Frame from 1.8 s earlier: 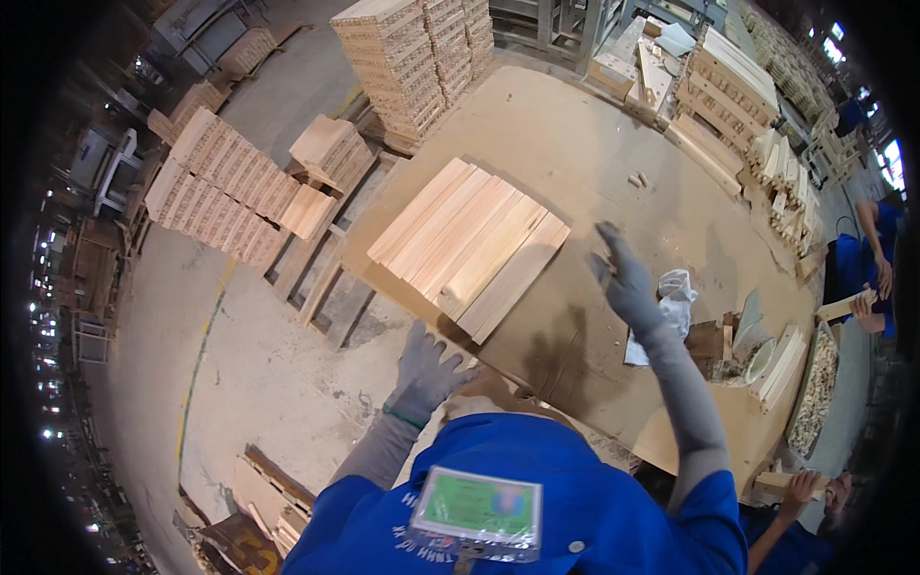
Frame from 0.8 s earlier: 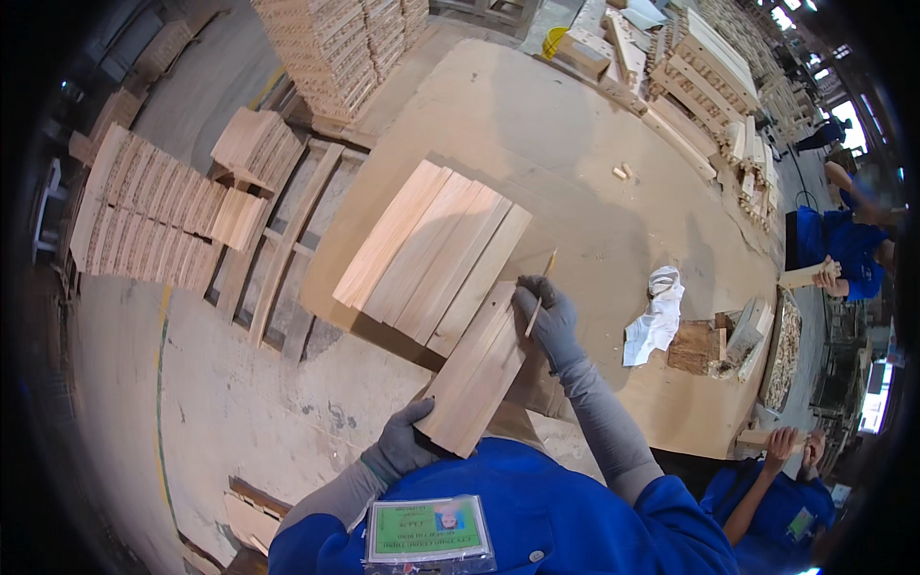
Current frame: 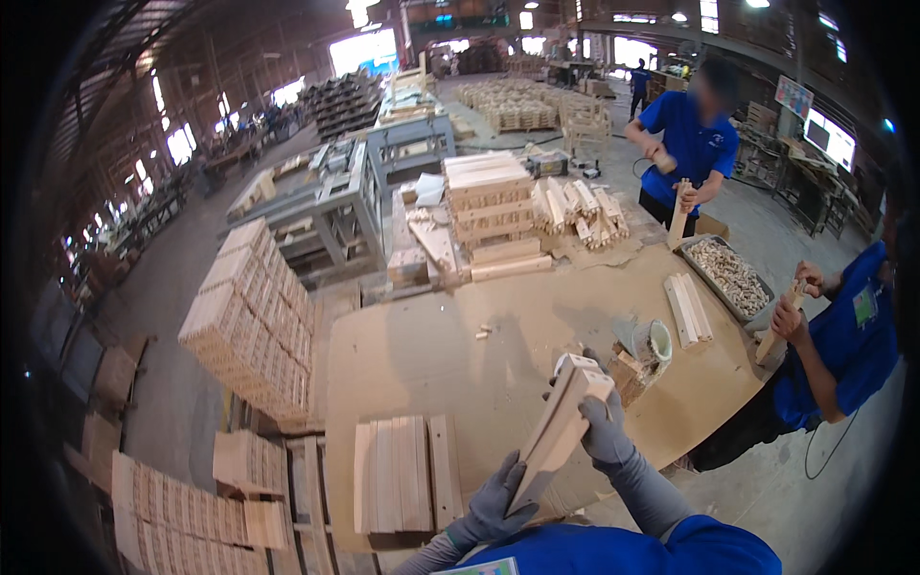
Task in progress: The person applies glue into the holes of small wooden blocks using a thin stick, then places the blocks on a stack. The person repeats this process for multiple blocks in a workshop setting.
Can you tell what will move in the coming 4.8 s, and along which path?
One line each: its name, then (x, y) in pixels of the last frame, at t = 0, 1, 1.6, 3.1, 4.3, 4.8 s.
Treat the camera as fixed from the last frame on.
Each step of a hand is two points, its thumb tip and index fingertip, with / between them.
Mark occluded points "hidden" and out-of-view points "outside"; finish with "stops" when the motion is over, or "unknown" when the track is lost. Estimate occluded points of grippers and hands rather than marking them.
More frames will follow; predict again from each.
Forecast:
thin wooden glue stick: hidden (587, 437) (591, 428) (689, 354) (708, 364) (712, 353)
bundle of three drilled wooden blocks: (558, 431) (562, 454) (575, 451) (562, 460) (612, 416) (631, 415)
left hand: (533, 506)/(517, 459) (575, 468)/(568, 422) (591, 468)/(555, 421) (591, 470)/(548, 442) (624, 447)/(582, 387) (637, 445)/(604, 388)
right hand: (577, 403)/(587, 358) (554, 445)/(584, 401) (567, 449)/(578, 404) (703, 381)/(692, 351) (691, 370)/(693, 361) (701, 356)/(702, 351)

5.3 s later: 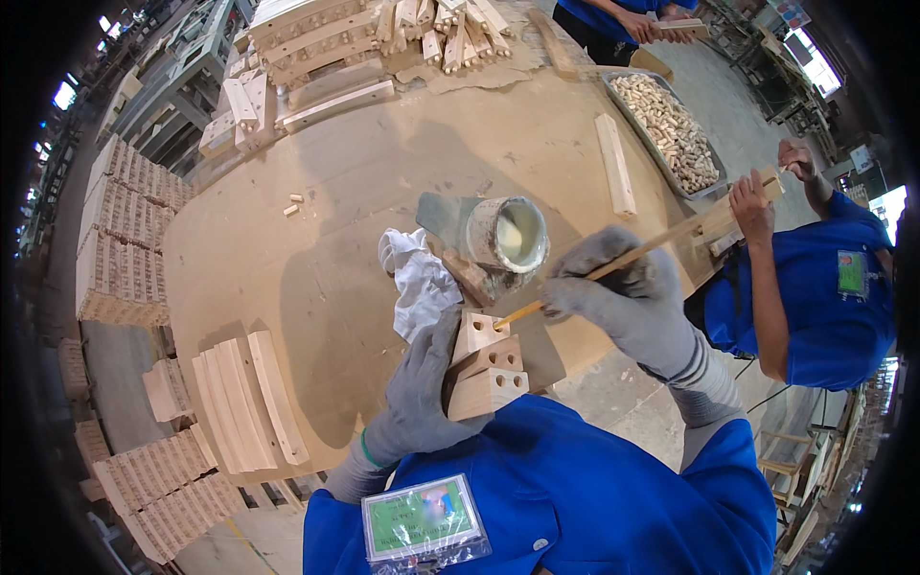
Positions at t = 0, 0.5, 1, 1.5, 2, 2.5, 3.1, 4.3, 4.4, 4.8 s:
thin wooden glue stick: (611, 266) (602, 258) (576, 254) (588, 235) (601, 303) (613, 286) (606, 270) (578, 262) (577, 253) (605, 230)
bundle of three drilled wooden blocks: (486, 367) (485, 370) (483, 368) (487, 358) (465, 345) (466, 346) (474, 354) (477, 354) (478, 352) (464, 338)
left hand: (487, 407)/(449, 307) (485, 418)/(444, 313) (486, 413)/(448, 313) (486, 403)/(453, 304) (474, 390)/(426, 294) (476, 391)/(428, 292) (481, 401)/(437, 298) (482, 398)/(440, 299) (483, 395)/(442, 297) (474, 383)/(424, 291)
right hand: (555, 294)/(565, 274) (547, 286)/(552, 275) (527, 282)/(531, 261) (543, 261)/(550, 243) (568, 300)/(577, 282) (589, 290)/(600, 276) (545, 307)/(555, 286) (522, 306)/(528, 282) (528, 295)/(532, 271) (571, 237)/(574, 225)

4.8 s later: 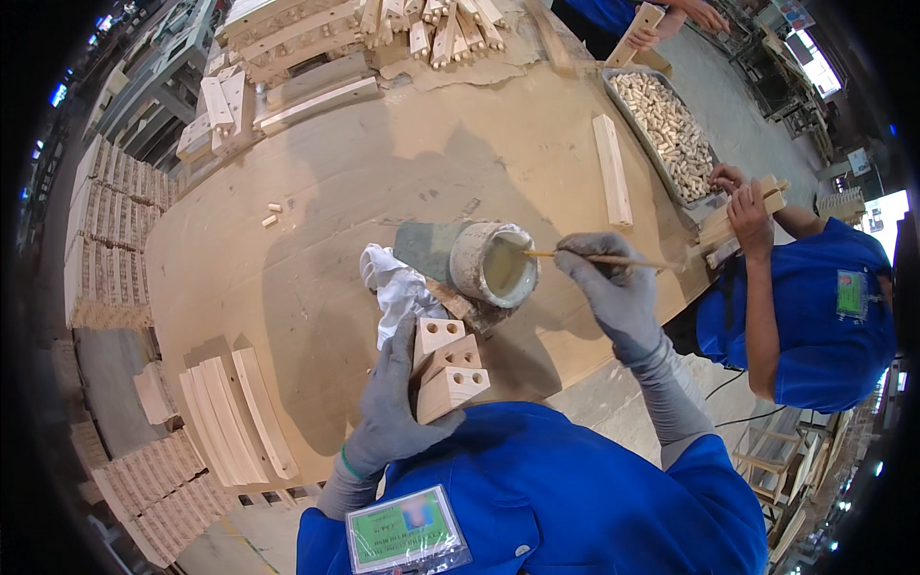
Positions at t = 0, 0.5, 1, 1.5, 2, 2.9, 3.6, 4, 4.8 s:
thin wooden glue stick: (601, 259) (595, 324) (608, 305) (606, 346) (608, 347) (635, 314) (477, 327) (414, 329) (567, 301)
bundle of three drilled wooden blocks: (448, 368) (439, 365) (453, 365) (458, 382) (459, 386) (434, 404) (391, 341) (329, 368) (378, 401)
left hand: (458, 412)/(406, 319) (447, 406)/(392, 312) (460, 411)/(406, 316) (467, 425)/(412, 332) (466, 425)/(414, 336) (440, 420)/(369, 361) (335, 386)/(247, 310) (402, 400)/(265, 324) (441, 433)/(315, 344)
right hand: (564, 265)/(568, 251) (560, 336)/(571, 323) (592, 310)/(600, 289) (547, 381)/(558, 353) (562, 363)/(562, 339) (572, 328)/(556, 294) (371, 367)/(353, 257) (432, 422)/(401, 337) (561, 305)/(564, 294)

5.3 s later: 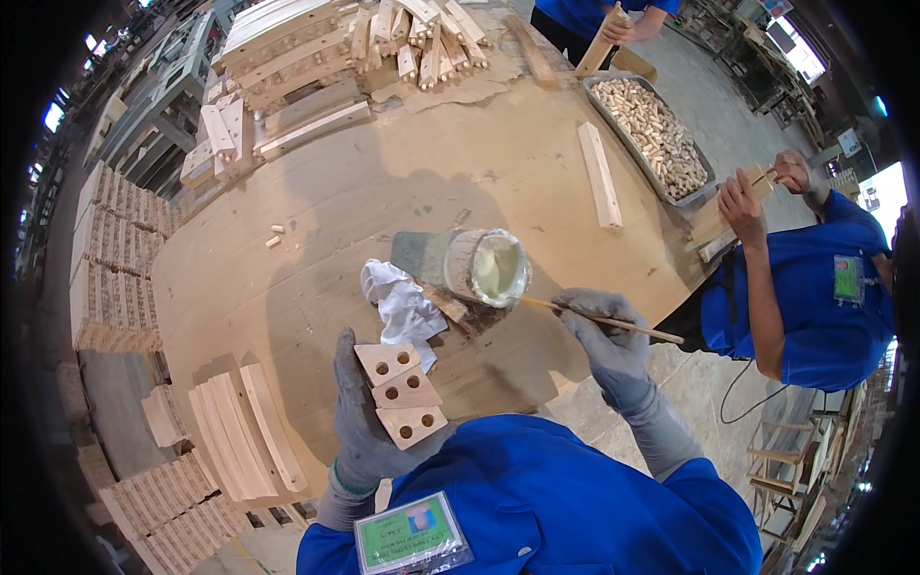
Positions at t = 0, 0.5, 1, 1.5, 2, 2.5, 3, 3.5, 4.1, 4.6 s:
thin wooden glue stick: (599, 319) (605, 301) (575, 310) (572, 309) (562, 306) (592, 255) (575, 331) (583, 288) (565, 308) (539, 320)
bundle of three drilled wooden blocks: (401, 394) (449, 387) (465, 400) (464, 403) (472, 399) (455, 388) (445, 380) (461, 382) stops
left hand: (453, 426)/(348, 338) (476, 424)/(401, 327) (485, 435)/(417, 342) (484, 436)/(418, 344) (489, 437)/(427, 338) (479, 430)/(414, 330) (472, 418)/(400, 324) (481, 418)/(418, 327) (480, 425)/(413, 336) (481, 424)/(409, 333)
right hand: (566, 321)/(570, 307) (588, 304)/(593, 289) (518, 345)/(525, 324) (536, 323)/(543, 303) (506, 349)/(516, 313) (571, 264)/(572, 247) (554, 331)/(562, 323) (556, 303)/(559, 284) (515, 342)/(518, 320) (495, 349)/(496, 328)

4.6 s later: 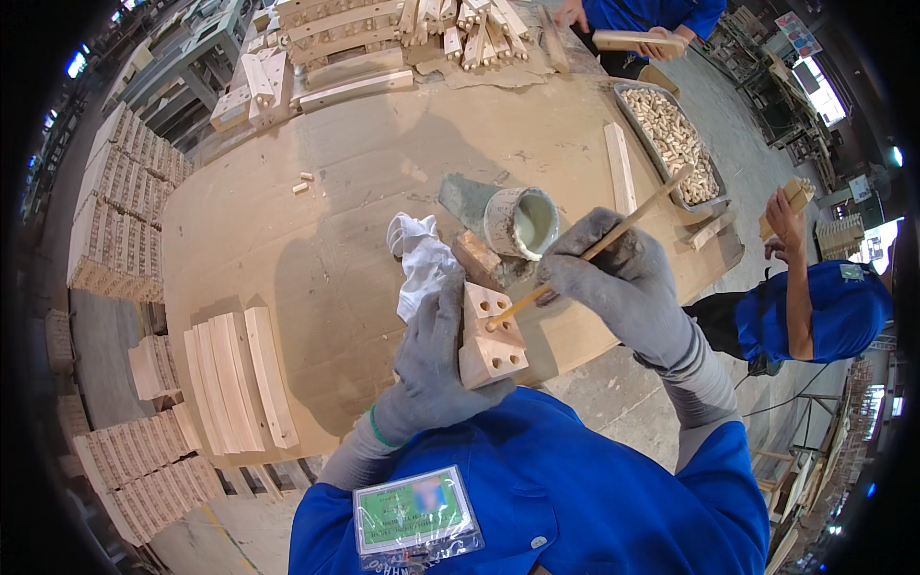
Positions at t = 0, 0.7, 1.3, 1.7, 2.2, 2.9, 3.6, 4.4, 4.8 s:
thin wooden glue stick: (592, 250) (616, 255) (596, 260) (623, 251) (620, 225) (638, 265) (645, 310) (657, 294) hidden
bundle of three drilled wooden blocks: (490, 335) (485, 325) (483, 321) (477, 317) (479, 316) (481, 324) (489, 347) (640, 242) (634, 179)
left hand: (502, 379)/(449, 270) (499, 371)/(444, 264) (495, 366)/(439, 262) (495, 360)/(437, 256) (494, 355)/(439, 254) (497, 365)/(442, 259) (507, 390)/(446, 288) (660, 171)/(638, 159) (617, 206)/(611, 211)
right hand: (551, 271)/(549, 258) (579, 271)/(578, 256) (555, 287)/(559, 263) (597, 236)/(602, 235) (599, 230)/(600, 217) (626, 258)/(623, 252) (595, 360)/(585, 325) (636, 296)/(647, 232) (641, 177)/(627, 172)

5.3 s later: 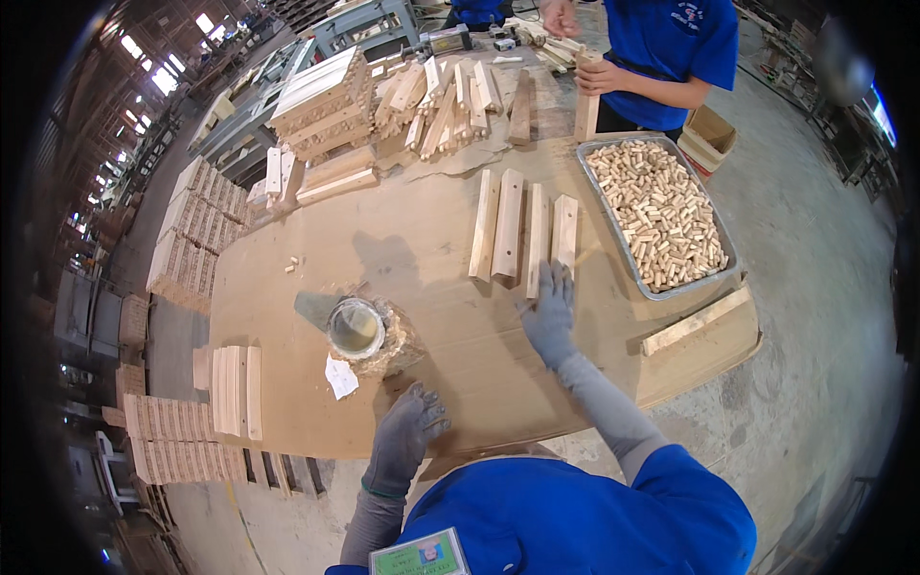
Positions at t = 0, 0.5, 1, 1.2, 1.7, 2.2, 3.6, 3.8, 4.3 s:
thin wooden glue stick: hidden hidden hidden hidden (284, 333) (265, 338) hidden (233, 421) (299, 431)
bundle of three drilled wooden blocks: (244, 392) (244, 392) (244, 392) (244, 392) (256, 387) (251, 391) (247, 386) (234, 409) (289, 415)
left hand: (408, 402)/(422, 385) (371, 427)/(370, 407) (282, 433)/(273, 438) (269, 437)/(277, 432) (284, 436)/(289, 435) (264, 427)/(260, 432) (285, 415)/(241, 385) (295, 421)/(243, 387) (347, 412)/(287, 385)
right hand: (522, 300)/(549, 261) (547, 291)/(564, 268) (293, 388)/(288, 355) (280, 373)/(277, 339) (280, 345)/(276, 325) (258, 344)/(256, 330) (234, 365)/(236, 347) (216, 402)/(210, 375) (289, 409)/(284, 383)

